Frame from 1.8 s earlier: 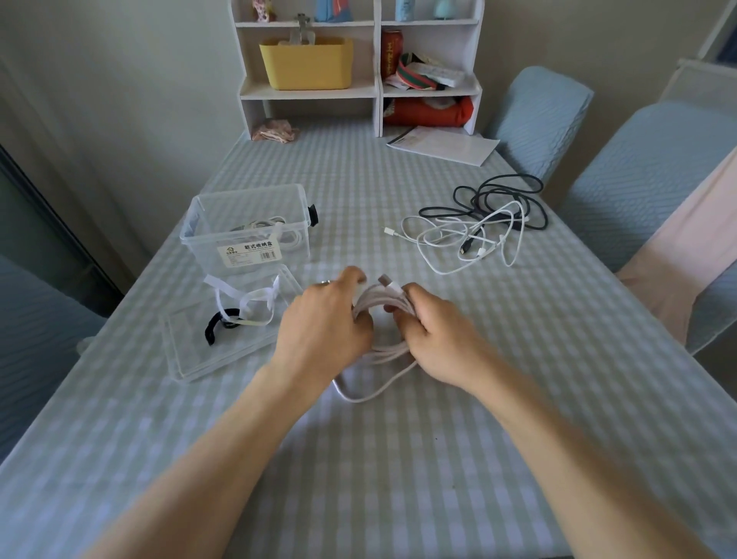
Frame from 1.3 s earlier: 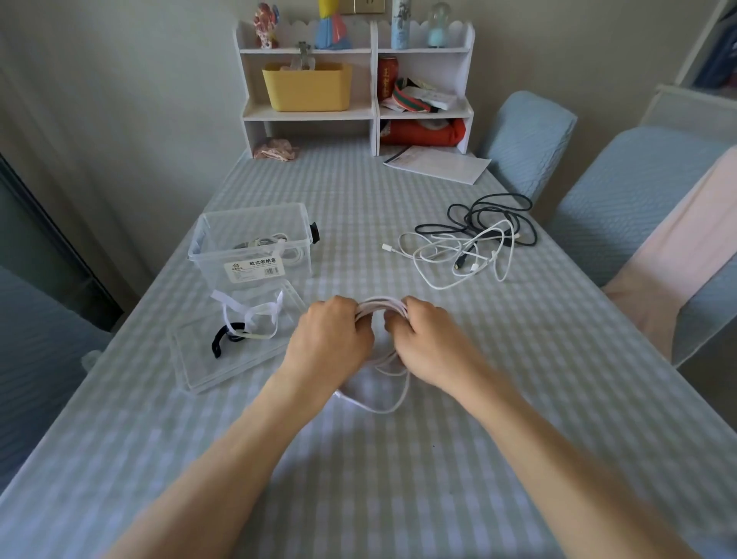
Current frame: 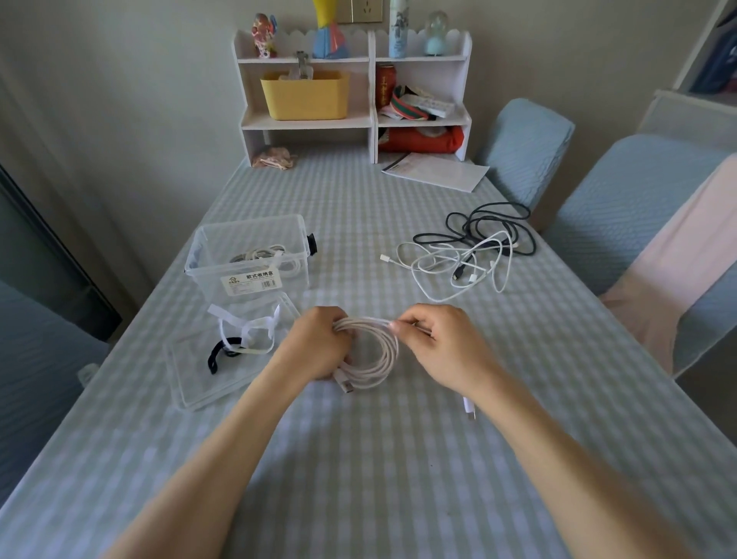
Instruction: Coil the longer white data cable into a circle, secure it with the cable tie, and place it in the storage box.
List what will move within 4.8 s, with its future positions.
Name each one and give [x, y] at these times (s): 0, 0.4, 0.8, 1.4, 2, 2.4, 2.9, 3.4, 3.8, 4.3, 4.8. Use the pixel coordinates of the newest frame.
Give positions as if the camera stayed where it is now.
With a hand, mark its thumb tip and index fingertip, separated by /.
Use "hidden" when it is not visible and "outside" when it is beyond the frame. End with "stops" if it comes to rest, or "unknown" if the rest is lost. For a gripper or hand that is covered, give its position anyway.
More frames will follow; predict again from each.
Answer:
long white data cable: [366, 352] [361, 340] [366, 356] [367, 356] [366, 346] [361, 338] [373, 341] [373, 347] [375, 340] [372, 349] [437, 305]
left hand: [335, 329]/[352, 337] [328, 326]/[346, 329] [332, 336]/[351, 335] [336, 340]/[348, 344] [347, 326]/[354, 336] [347, 319]/[354, 326] [363, 326]/[370, 335] [357, 328]/[376, 337] [361, 324]/[381, 331] [360, 332]/[371, 326] [409, 374]/[403, 357]
right hand: [389, 319]/[397, 337] [394, 329]/[404, 354] [409, 305]/[410, 331] [393, 326]/[382, 327] [387, 348]/[407, 361] [379, 370]/[378, 295] [356, 372]/[383, 322] [358, 377]/[373, 314] [357, 361]/[389, 325] [360, 342]/[371, 345] [446, 302]/[445, 306]

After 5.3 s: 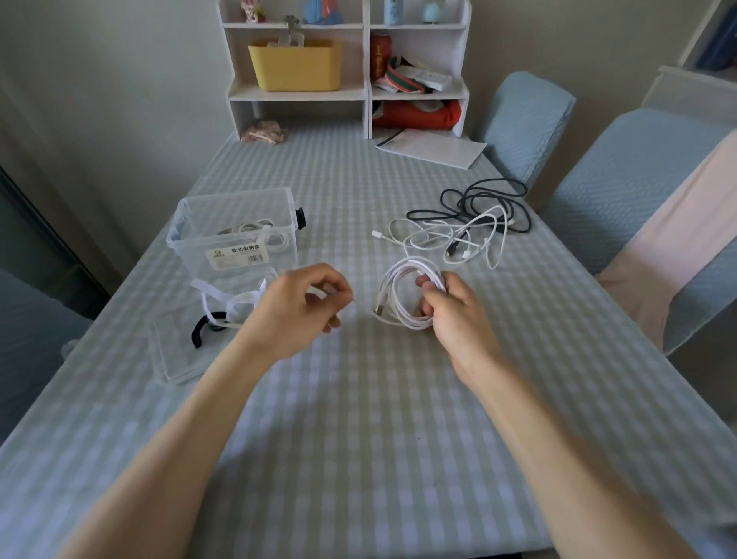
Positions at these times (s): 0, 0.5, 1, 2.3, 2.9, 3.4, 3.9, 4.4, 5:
long white data cable: [410, 293] [376, 307] [376, 320] [360, 345] [341, 329] [348, 358] [345, 361] [356, 363] [354, 363]
left hand: [344, 296]/[344, 297] [358, 279]/[359, 278] [347, 307]/[376, 271] [328, 327]/[335, 335] [312, 314]/[319, 327] [331, 338]/[329, 351] [326, 351]/[345, 371] [352, 360]/[343, 361] [369, 378]/[335, 353]
right hand: [424, 286]/[417, 289] [391, 288]/[390, 305] [383, 289]/[385, 307] [377, 331]/[363, 317] [347, 349]/[337, 275] [362, 349]/[357, 333] [379, 356]/[366, 335] [387, 351]/[360, 337] [371, 372]/[350, 338]

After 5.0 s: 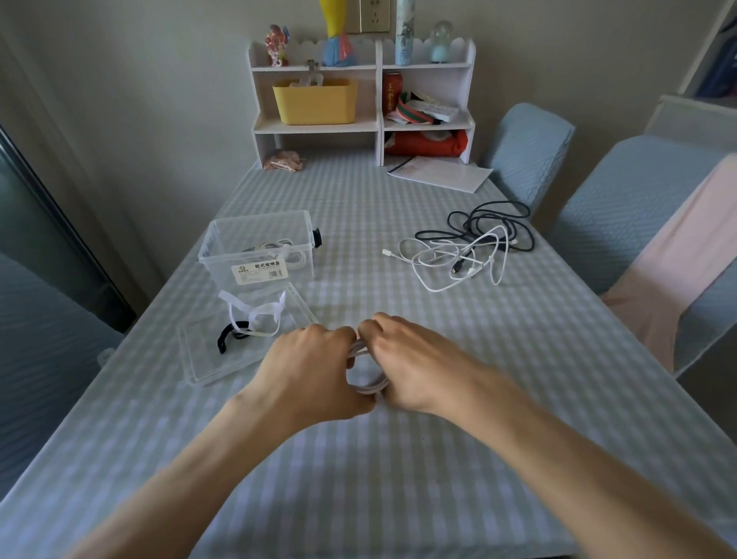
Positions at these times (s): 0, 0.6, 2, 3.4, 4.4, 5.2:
long white data cable: [365, 365] [371, 364] [350, 374] [354, 372] [341, 370] [332, 359]
left hand: [379, 379]/[348, 355] [363, 381]/[352, 349] [353, 376]/[341, 389] [336, 355]/[338, 363] [311, 397]/[316, 356] [314, 360]/[307, 360]
right hand: [381, 374]/[362, 342] [384, 357]/[365, 337] [372, 355]/[349, 340] [372, 400]/[345, 328] [335, 359]/[332, 333] [350, 362]/[355, 356]

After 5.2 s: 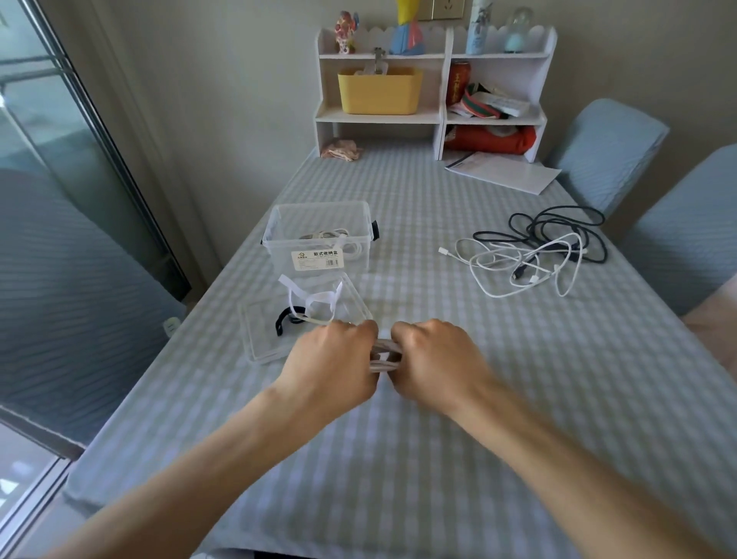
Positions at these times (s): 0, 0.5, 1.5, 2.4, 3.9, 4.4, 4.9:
long white data cable: [385, 355] [297, 335] [265, 322] [312, 301] [384, 314] [400, 331] [436, 366]
white cable tie: [303, 318] [345, 332] [325, 269] [366, 292] [450, 368] [464, 387] [467, 379]
left hand: [366, 354]/[361, 354] [275, 358]/[267, 346] [263, 335]/[250, 346] [327, 311]/[306, 330] [387, 324]/[370, 338] [402, 341]/[382, 351] [410, 368]/[410, 356]
right hand: [401, 361]/[410, 356] [367, 339]/[368, 325] [330, 273]/[332, 278] [387, 274]/[389, 279] [443, 375]/[450, 372] [440, 381]/[443, 367] [444, 414]/[449, 339]

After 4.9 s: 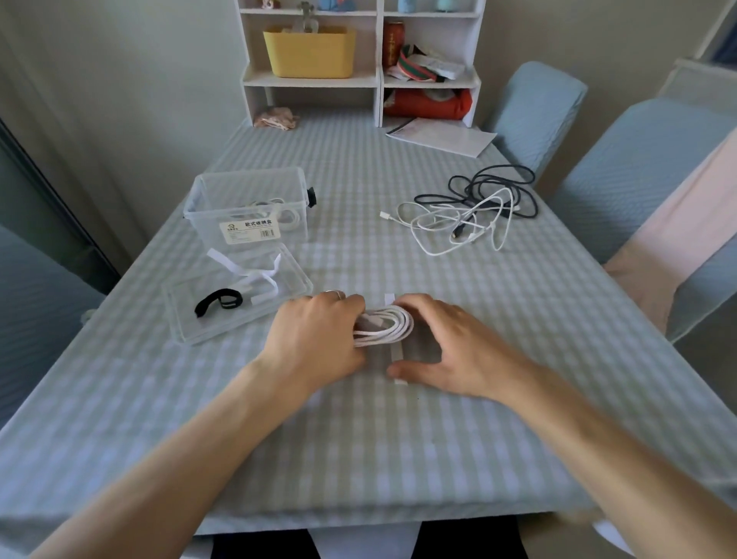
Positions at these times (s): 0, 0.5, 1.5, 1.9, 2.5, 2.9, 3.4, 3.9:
long white data cable: [379, 326] [386, 336] [397, 333] [396, 335] [392, 336] [387, 338] [388, 342] [397, 339]
left hand: [353, 331]/[352, 319] [372, 321]/[379, 294] [378, 343]/[390, 331] [377, 342]/[389, 320] [376, 344]/[383, 320] [376, 344]/[387, 318] [375, 343]/[389, 324] [375, 339]/[387, 331]
right hand: [387, 371]/[390, 298] [398, 333]/[383, 310] [380, 368]/[387, 297] [391, 331]/[390, 314] [389, 328]/[394, 316] [410, 326]/[404, 316] [425, 336]/[408, 335] [418, 326]/[400, 325]

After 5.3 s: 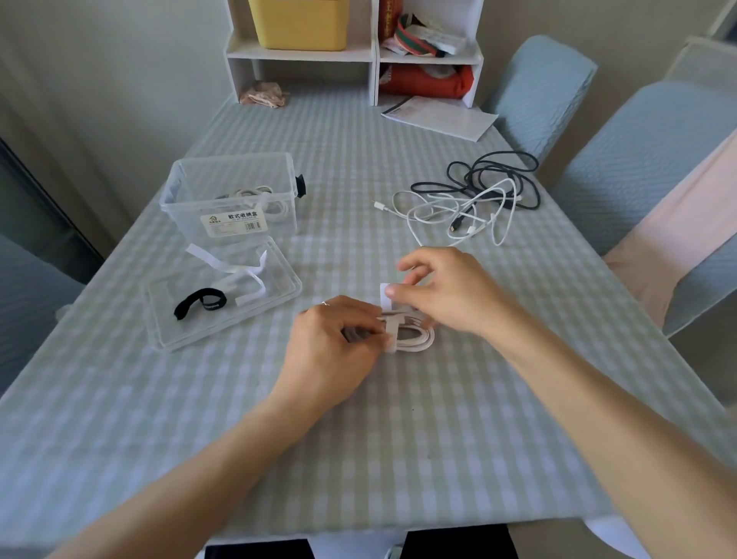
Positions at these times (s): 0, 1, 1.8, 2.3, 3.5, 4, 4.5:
long white data cable: [398, 331] [395, 339] [382, 334] [386, 334] [396, 314] [399, 314] [406, 310]
white cable tie: [389, 319] [386, 344] [382, 339] [390, 342] [408, 322] [413, 315] [420, 314]
left hand: [387, 335]/[391, 331] [370, 329]/[364, 347] [374, 330]/[391, 335] [383, 328]/[394, 335] [383, 321]/[387, 325] [389, 311]/[392, 319] [394, 321]/[406, 316]
right hand: [381, 291]/[392, 277] [392, 316]/[384, 320] [389, 336]/[391, 339] [385, 335]/[383, 325] [396, 321]/[397, 303] [392, 311]/[391, 310] [405, 307]/[406, 312]

